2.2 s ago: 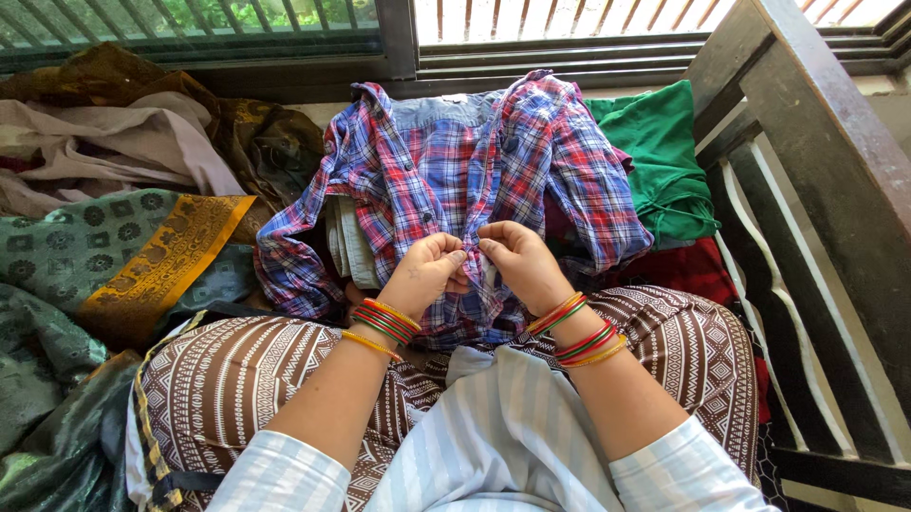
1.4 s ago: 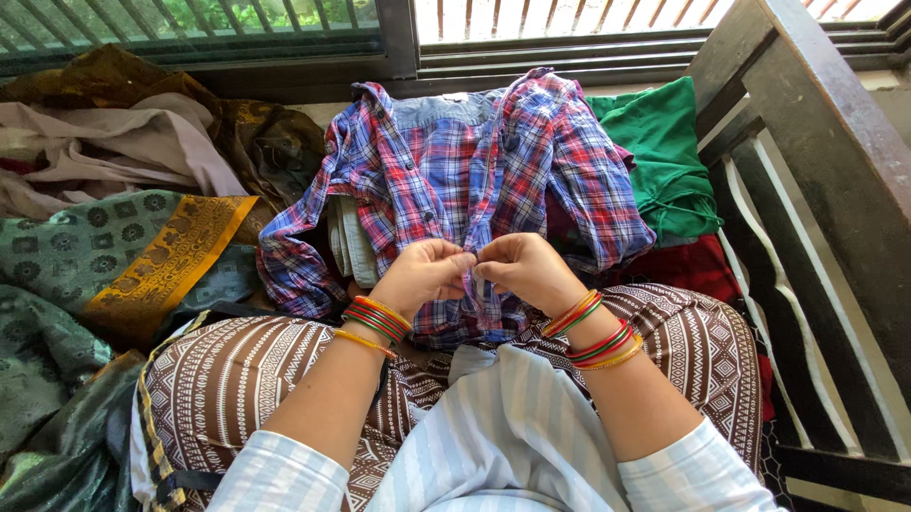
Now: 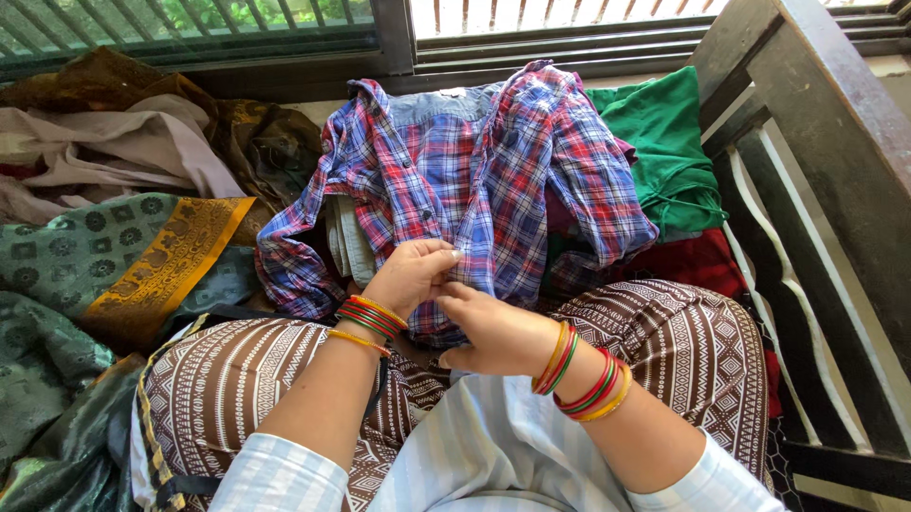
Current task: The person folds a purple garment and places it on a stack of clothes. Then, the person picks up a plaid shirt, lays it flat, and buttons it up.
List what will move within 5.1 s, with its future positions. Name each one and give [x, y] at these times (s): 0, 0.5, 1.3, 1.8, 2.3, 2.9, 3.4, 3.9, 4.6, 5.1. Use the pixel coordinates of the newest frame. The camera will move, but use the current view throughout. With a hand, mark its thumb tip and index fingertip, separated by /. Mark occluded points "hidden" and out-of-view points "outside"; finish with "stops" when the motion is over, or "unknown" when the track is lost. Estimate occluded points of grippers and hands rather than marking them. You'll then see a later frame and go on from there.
left hand: [452, 253]/[457, 261] [449, 253]/[452, 255] [463, 272]/[461, 268] [458, 239]/[451, 244] [445, 232]/[445, 236] [456, 254]/[456, 254] [445, 252]/[454, 253] [449, 254]/[454, 257] [473, 307]/[473, 308] [476, 217]/[468, 217]
right hand: [444, 364]/[433, 303] [477, 300]/[472, 291] [471, 235]/[470, 248] [466, 246]/[466, 252] [463, 253]/[463, 253] [468, 252]/[468, 253] [469, 273]/[448, 256] [481, 270]/[467, 274] [491, 215]/[494, 216] [483, 217]/[484, 220]

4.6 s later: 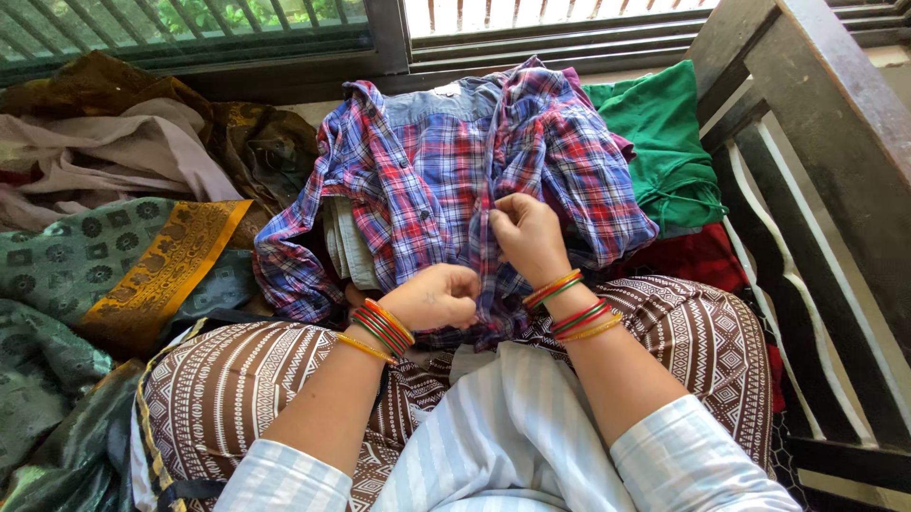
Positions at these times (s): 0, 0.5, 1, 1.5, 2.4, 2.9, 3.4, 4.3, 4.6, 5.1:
left hand: [472, 306]/[472, 307] [473, 215]/[465, 216] [460, 205]/[464, 212] [458, 205]/[462, 212] [454, 247]/[464, 249] [432, 237]/[435, 243] [439, 234]/[444, 242] [455, 267]/[458, 271] stops
right hand: [488, 213]/[491, 214] [480, 215]/[482, 219] [482, 218]/[481, 218] [482, 219]/[479, 217] [495, 220]/[483, 216] [467, 279]/[478, 280] [463, 286]/[466, 278] [477, 273]/[469, 270] [480, 269]/[468, 268] [472, 275]/[469, 272]

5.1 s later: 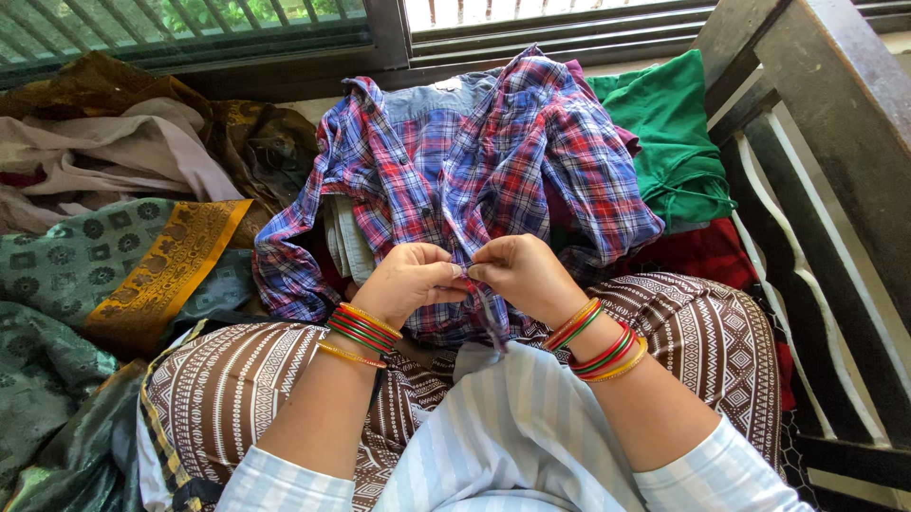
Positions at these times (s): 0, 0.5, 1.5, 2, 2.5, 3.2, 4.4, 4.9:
left hand: [456, 266]/[459, 269] [459, 264]/[470, 260] [471, 269]/[467, 272] [468, 266]/[465, 271] [424, 255]/[420, 267] [439, 259]/[434, 264] [451, 276]/[449, 290] [452, 275]/[454, 289]
right hand: [473, 273]/[470, 269] [479, 255]/[471, 264] [481, 260]/[481, 266] [477, 267]/[482, 277] [487, 267]/[496, 267] [484, 274]/[497, 270] [463, 275]/[474, 273] [466, 278]/[469, 272]

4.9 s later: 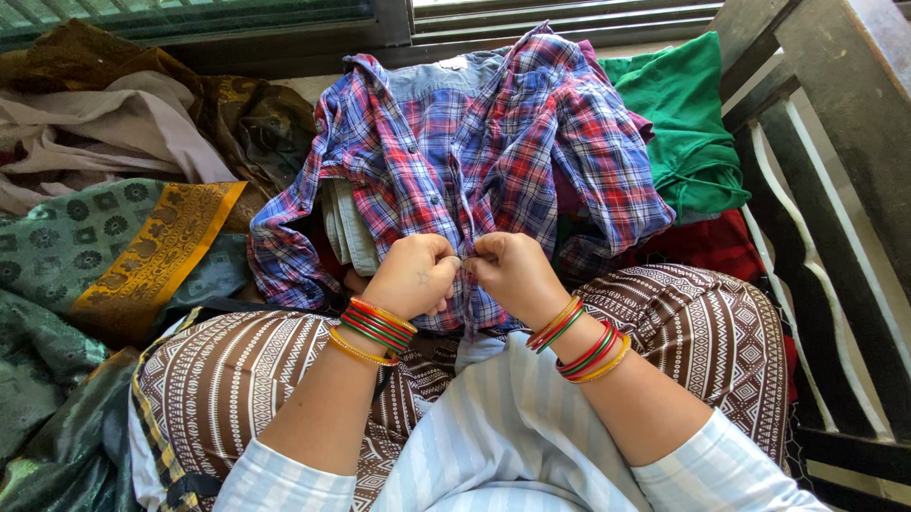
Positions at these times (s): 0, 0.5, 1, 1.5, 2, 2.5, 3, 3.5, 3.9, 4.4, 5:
left hand: [454, 261]/[456, 276] [455, 258]/[458, 272] [456, 260]/[456, 272] [455, 261]/[449, 264] [454, 245]/[448, 264] [452, 239]/[447, 254] [452, 237]/[439, 251] [460, 264]/[452, 264] [476, 261]/[464, 254] [464, 213]/[460, 208] [471, 249]/[480, 232]
right hand: [468, 264]/[471, 258] [467, 258]/[468, 254] [476, 260]/[462, 260] [464, 256]/[465, 254] [458, 258]/[463, 254] [460, 256]/[465, 248] [467, 252]/[462, 239] [454, 224]/[471, 223] [475, 219]/[479, 226] [473, 222]/[470, 213] [483, 203]/[478, 216]

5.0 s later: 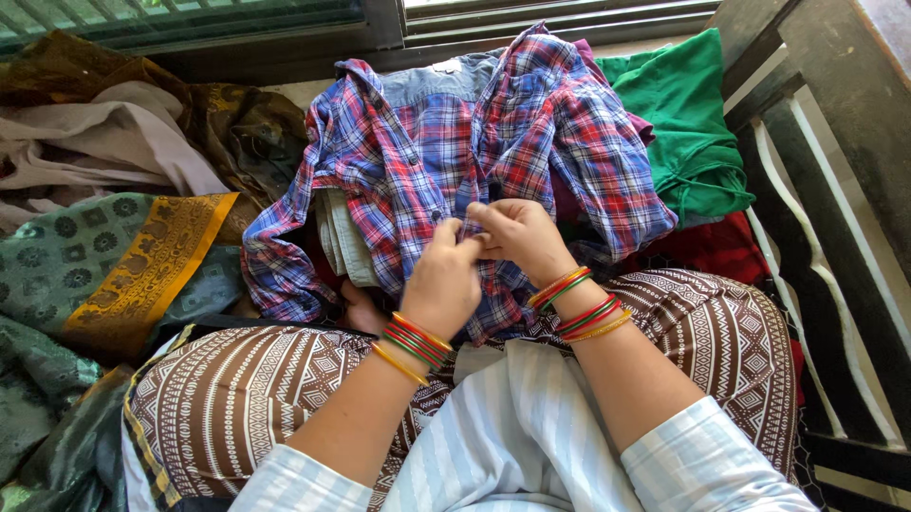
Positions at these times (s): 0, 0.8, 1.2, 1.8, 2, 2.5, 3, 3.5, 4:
left hand: [470, 258]/[478, 241] [493, 294]/[494, 260] [491, 276]/[485, 253] [477, 273]/[481, 245] [456, 244]/[457, 238] [448, 218]/[424, 216] [458, 219]/[441, 225] [456, 226]/[453, 230] [454, 229]/[453, 233]
right hand: [480, 211]/[476, 224] [487, 214]/[485, 233] [492, 217]/[484, 227] [477, 226]/[475, 227] [479, 223]/[476, 226] [469, 227]/[479, 240] [467, 223]/[482, 233] [466, 227]/[475, 217] [464, 232]/[472, 226]

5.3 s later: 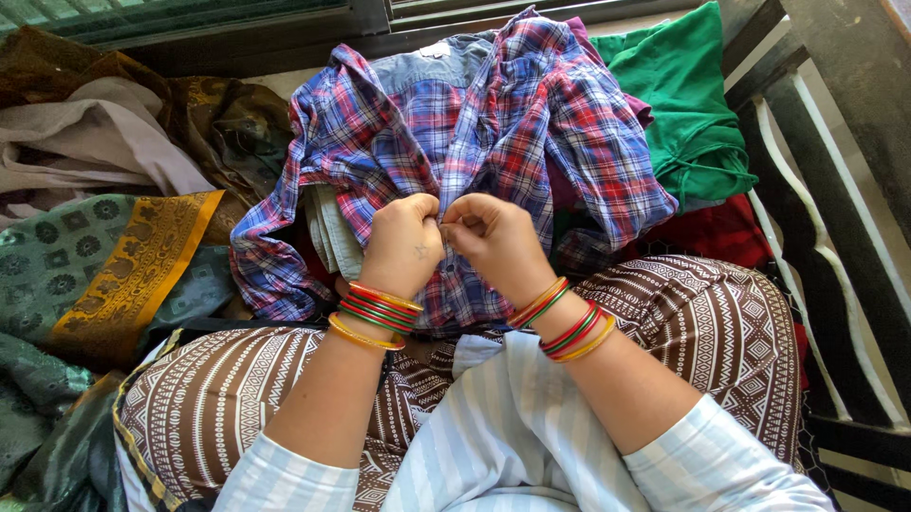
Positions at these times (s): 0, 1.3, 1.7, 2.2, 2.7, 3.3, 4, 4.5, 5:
left hand: [433, 211]/[440, 208] [441, 208]/[438, 212] [442, 221]/[441, 234] [393, 157]/[399, 186] [403, 157]/[397, 169] [442, 177]/[432, 175] [414, 153]/[409, 169] [465, 184]/[459, 197] [502, 215]/[483, 224]
right hand: [448, 226]/[449, 221] [459, 222]/[455, 210] [455, 248]/[466, 246] [440, 151]/[463, 160] [466, 130]/[460, 134] [443, 125]/[465, 150] [444, 159]/[442, 148] [510, 172]/[495, 169] [520, 185]/[511, 191]

